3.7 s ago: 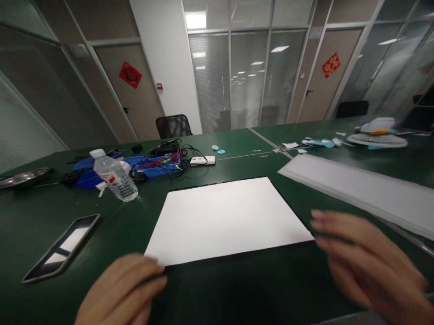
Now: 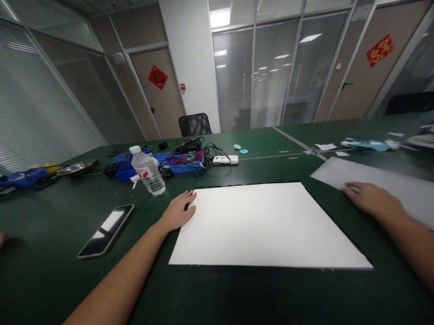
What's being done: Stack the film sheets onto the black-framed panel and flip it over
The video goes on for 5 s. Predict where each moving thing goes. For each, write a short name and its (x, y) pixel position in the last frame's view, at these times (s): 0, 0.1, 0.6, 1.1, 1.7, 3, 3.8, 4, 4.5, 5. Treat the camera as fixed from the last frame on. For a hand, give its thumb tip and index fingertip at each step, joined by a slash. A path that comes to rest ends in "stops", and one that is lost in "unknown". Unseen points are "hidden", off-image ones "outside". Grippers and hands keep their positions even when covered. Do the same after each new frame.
translucent film sheet: (387, 186) (384, 186) (330, 191) (294, 201) (259, 210) (253, 223) (251, 221) (250, 219) (247, 216) (247, 216)
translucent film sheet: hidden hidden (371, 189) (371, 189) (371, 189) (371, 189) (371, 189) (371, 189) (402, 197) (387, 198)
right hand: (343, 187)/(347, 186) (343, 187)/(344, 188) (305, 201)/(301, 198) (312, 191)/(304, 186) (292, 213)/(283, 209) (295, 268)/(266, 230) (291, 267)/(262, 232) (288, 262)/(263, 226) (327, 185)/(339, 174) (326, 188)/(327, 184)

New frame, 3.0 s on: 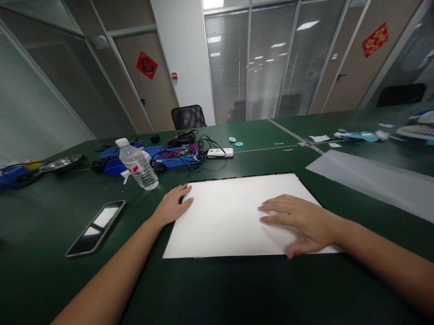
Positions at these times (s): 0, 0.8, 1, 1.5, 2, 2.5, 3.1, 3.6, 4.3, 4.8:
translucent film sheet: (247, 215) (245, 213) (244, 211) (241, 208) (241, 208) (241, 208) (241, 208) (241, 208) hidden hidden
translucent film sheet: (376, 182) (376, 182) (376, 182) (391, 186) (376, 186) (377, 185) (375, 183) (290, 192) (248, 206) (244, 206)
right hand: (288, 257)/(260, 222) (284, 256)/(256, 223) (281, 251)/(257, 217) (320, 176)/(332, 164) (319, 178)/(319, 175) (312, 179)/(331, 176) (321, 168)/(326, 164) (290, 190)/(282, 187) (293, 186)/(294, 179) (290, 188)/(287, 181)

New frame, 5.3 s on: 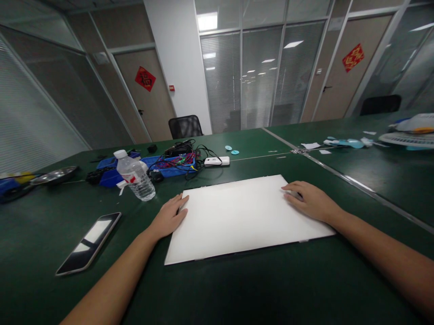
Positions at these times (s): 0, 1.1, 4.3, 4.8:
black-framed display panel: (241, 217) (242, 214) (373, 196) (327, 216)
white backing sheet: (241, 217) (242, 214) (370, 184) (365, 183)
right hand: (286, 196)/(281, 191) (274, 254)/(263, 248) (409, 223)/(383, 205) unknown

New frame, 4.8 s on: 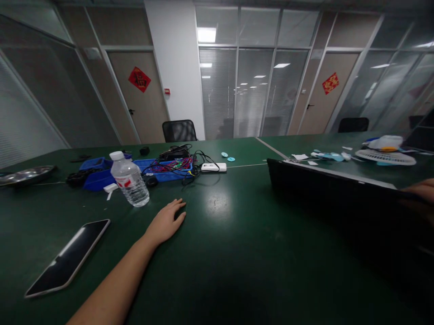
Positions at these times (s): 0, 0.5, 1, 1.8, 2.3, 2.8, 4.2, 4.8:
black-framed display panel: (321, 223) (266, 252) (232, 222) stops
translucent film sheet: hidden hidden hidden (355, 199) (308, 208) (284, 207) (236, 217) (233, 219)
left hand: (186, 213)/(186, 205) (174, 199)/(178, 199) (189, 218)/(191, 207) (189, 217)/(191, 207) (191, 218)/(191, 205) (192, 216)/(191, 207) (185, 216)/(187, 207) (181, 219)/(187, 207)

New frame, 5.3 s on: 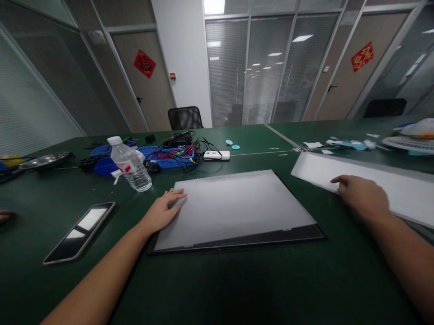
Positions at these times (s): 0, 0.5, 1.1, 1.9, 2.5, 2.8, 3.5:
translucent film sheet: hidden hidden (369, 196) (291, 196) (261, 202) (249, 206) (239, 211)

